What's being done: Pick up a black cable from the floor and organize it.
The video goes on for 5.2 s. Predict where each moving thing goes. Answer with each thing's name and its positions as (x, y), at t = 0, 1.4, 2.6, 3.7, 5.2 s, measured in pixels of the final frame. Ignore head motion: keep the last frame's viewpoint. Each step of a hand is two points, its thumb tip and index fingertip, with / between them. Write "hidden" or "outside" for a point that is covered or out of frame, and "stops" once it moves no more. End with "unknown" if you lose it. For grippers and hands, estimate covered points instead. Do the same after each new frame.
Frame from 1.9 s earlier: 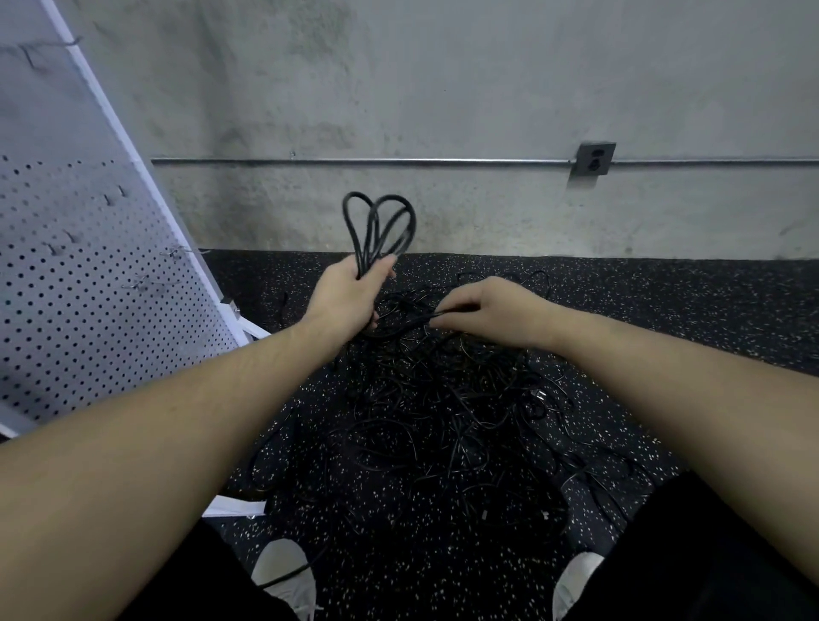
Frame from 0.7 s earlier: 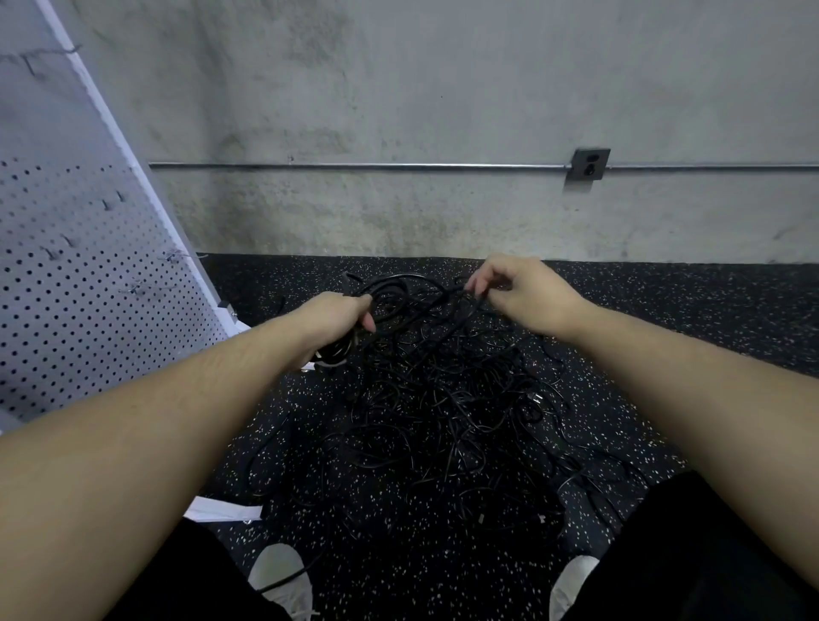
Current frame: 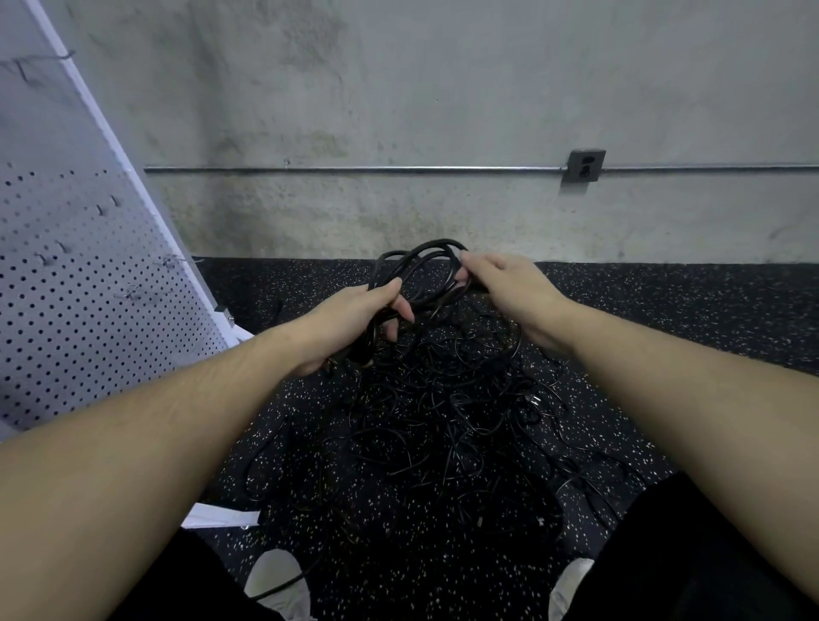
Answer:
thick black power cable: (399, 282) (377, 251) (383, 259) (438, 262) (354, 230)
left hand: (400, 277)/(414, 319) (391, 252)/(399, 270) (388, 253)/(402, 279) (448, 265)/(449, 297) (385, 278)/(404, 226)
right hand: (463, 251)/(453, 278) (422, 263)/(416, 279) (440, 360)/(427, 340) (465, 219)/(436, 273) (401, 333)/(371, 348)

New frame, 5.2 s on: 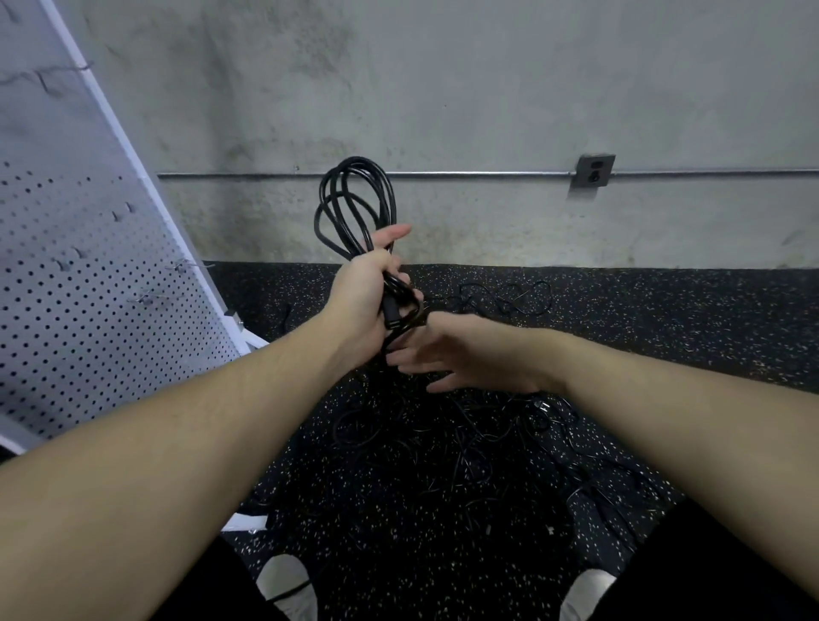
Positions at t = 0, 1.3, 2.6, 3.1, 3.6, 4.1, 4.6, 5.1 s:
thick black power cable: (365, 237) (414, 277) (441, 263) (351, 234) (389, 269) (429, 289) (449, 282) (452, 280)
left hand: (396, 284)/(414, 232) (426, 293)/(424, 316) (459, 289)/(479, 306) (372, 228)/(393, 232) (410, 273)/(417, 308) (442, 312)/(445, 338) (460, 309)/(457, 333) (469, 305)/(479, 328)
right hand: (412, 340)/(381, 355) (457, 241)/(442, 257) (492, 222)/(438, 266) (430, 355)/(440, 374) (436, 313)/(476, 325) (454, 261)/(452, 274) (465, 233)/(463, 271) (485, 204)/(504, 241)

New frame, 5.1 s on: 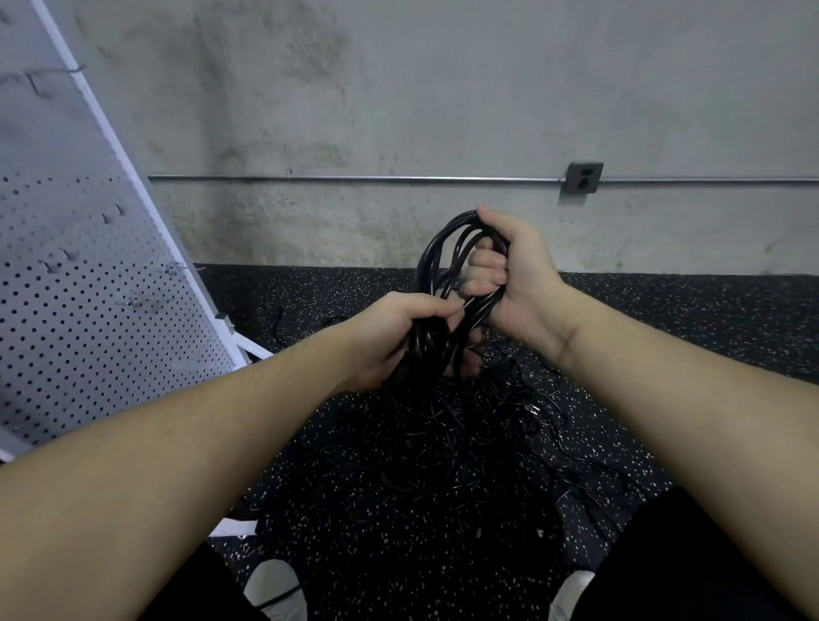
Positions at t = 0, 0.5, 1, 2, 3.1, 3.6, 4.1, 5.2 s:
thick black power cable: (442, 284) (397, 239) (318, 235) (453, 284) (446, 284) (382, 252) (336, 263) (458, 299)
left hand: (458, 309)/(468, 332) (419, 246)/(436, 255) (343, 235)/(363, 245) (471, 312)/(475, 329) (472, 327)/(501, 313) (408, 280)/(421, 246) (353, 304)/(370, 296) (446, 330)/(459, 360)
right hand: (475, 210)/(493, 246) (456, 291)/(416, 327) (425, 354)/(441, 368) (467, 217)/(492, 233) (487, 196)/(487, 239) (426, 363)/(411, 376) (442, 315)/(450, 336) (463, 246)/(480, 231)

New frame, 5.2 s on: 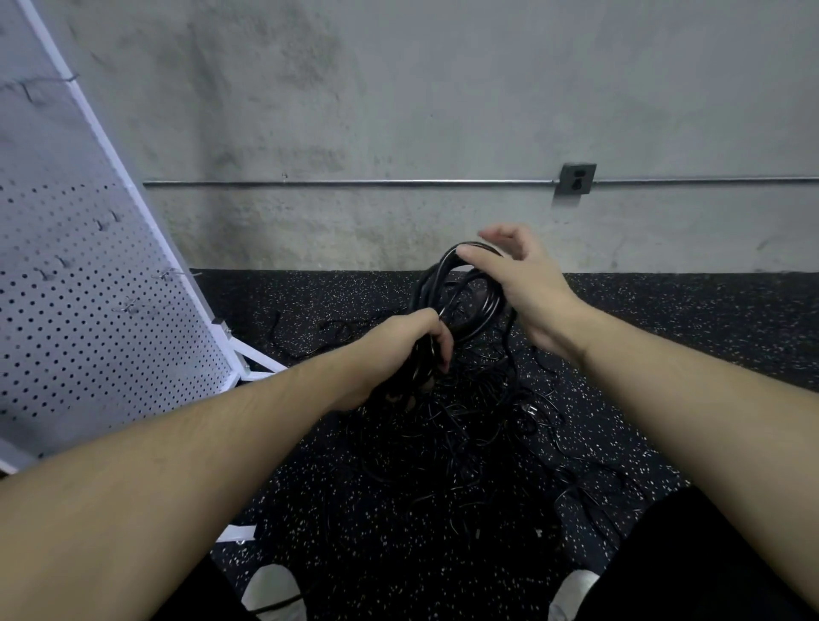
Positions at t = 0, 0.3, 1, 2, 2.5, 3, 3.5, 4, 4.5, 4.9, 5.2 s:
thick black power cable: (450, 301) (427, 289) (438, 282) (335, 272) (415, 290) (440, 295) (429, 288) (445, 286) (397, 249) (339, 242) (371, 259)
left hand: (439, 332)/(452, 361) (424, 322)/(429, 346) (462, 339)/(481, 329) (368, 294)/(372, 293) (446, 324)/(436, 338) (440, 355)/(447, 355) (420, 351)/(425, 346) (449, 344)/(465, 343) (420, 288)/(432, 275) (375, 265)/(381, 263) (390, 286)/(396, 298)
right hand: (455, 248)/(472, 233) (447, 241)/(431, 289) (467, 211)/(472, 241) (436, 371)/(457, 388) (451, 244)/(456, 269) (469, 235)/(442, 274) (469, 215)/(457, 253) (494, 209)/(487, 253) (428, 408)/(417, 413) (438, 366)/(462, 373) (447, 306)/(451, 330)

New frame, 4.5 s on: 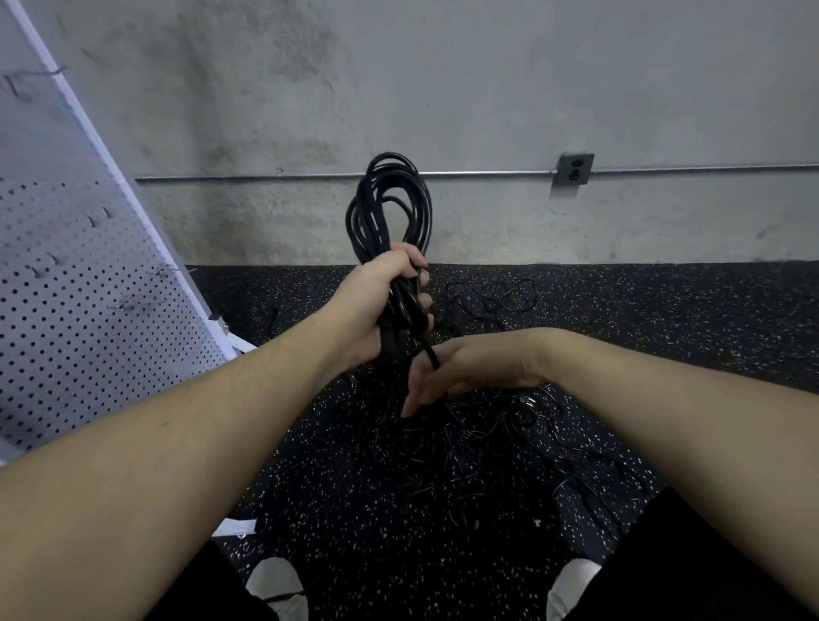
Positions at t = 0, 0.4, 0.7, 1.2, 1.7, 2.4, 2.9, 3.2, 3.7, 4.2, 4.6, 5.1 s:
thick black power cable: (390, 241) (332, 235) (365, 251) (425, 271) (432, 290) (432, 311) (426, 274) (374, 225) (375, 274) (421, 294) (440, 283) (440, 269)
left hand: (414, 280)/(425, 267) (369, 258)/(375, 255) (385, 279)/(391, 291) (447, 316)/(436, 323) (437, 335)/(455, 345) (426, 356)/(448, 357) (439, 326)/(455, 321) (399, 259)/(416, 248) (400, 304)/(399, 313) (427, 343)/(421, 346) (449, 331)/(443, 337) (459, 308)/(465, 310)
right hand: (423, 401)/(412, 405) (433, 359)/(457, 365) (441, 298)/(446, 322) (446, 234)/(444, 261) (435, 246)/(481, 235) (428, 257)/(448, 249) (463, 233)/(420, 307) (405, 338)/(421, 348) (441, 310)/(436, 326) (451, 238)/(440, 257) (450, 220)/(447, 239) (497, 208)/(416, 266)

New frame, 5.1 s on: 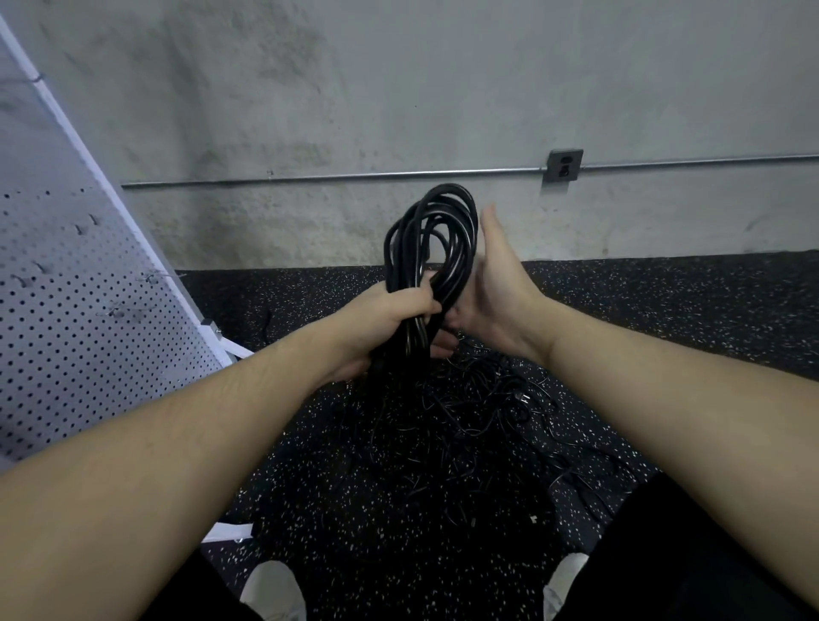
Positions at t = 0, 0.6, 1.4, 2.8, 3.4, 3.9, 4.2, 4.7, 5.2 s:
thick black power cable: (425, 269) (382, 259) (399, 304) (363, 290) (452, 340) (393, 257) (371, 255) (383, 264) (381, 278)
left hand: (445, 307)/(451, 309) (409, 285)/(409, 301) (409, 371)/(412, 337) (350, 316)/(343, 293) (428, 390)/(424, 354) (390, 268)/(386, 272) (376, 275)/(362, 269) (400, 290)/(388, 278) (407, 321)/(405, 297)
right hand: (480, 207)/(402, 267) (400, 339)/(423, 339) (419, 325)/(437, 326) (363, 316)/(374, 312) (421, 304)/(442, 311) (432, 300)/(426, 326) (384, 311)/(372, 298) (389, 256)/(414, 313) (397, 272)/(395, 286)

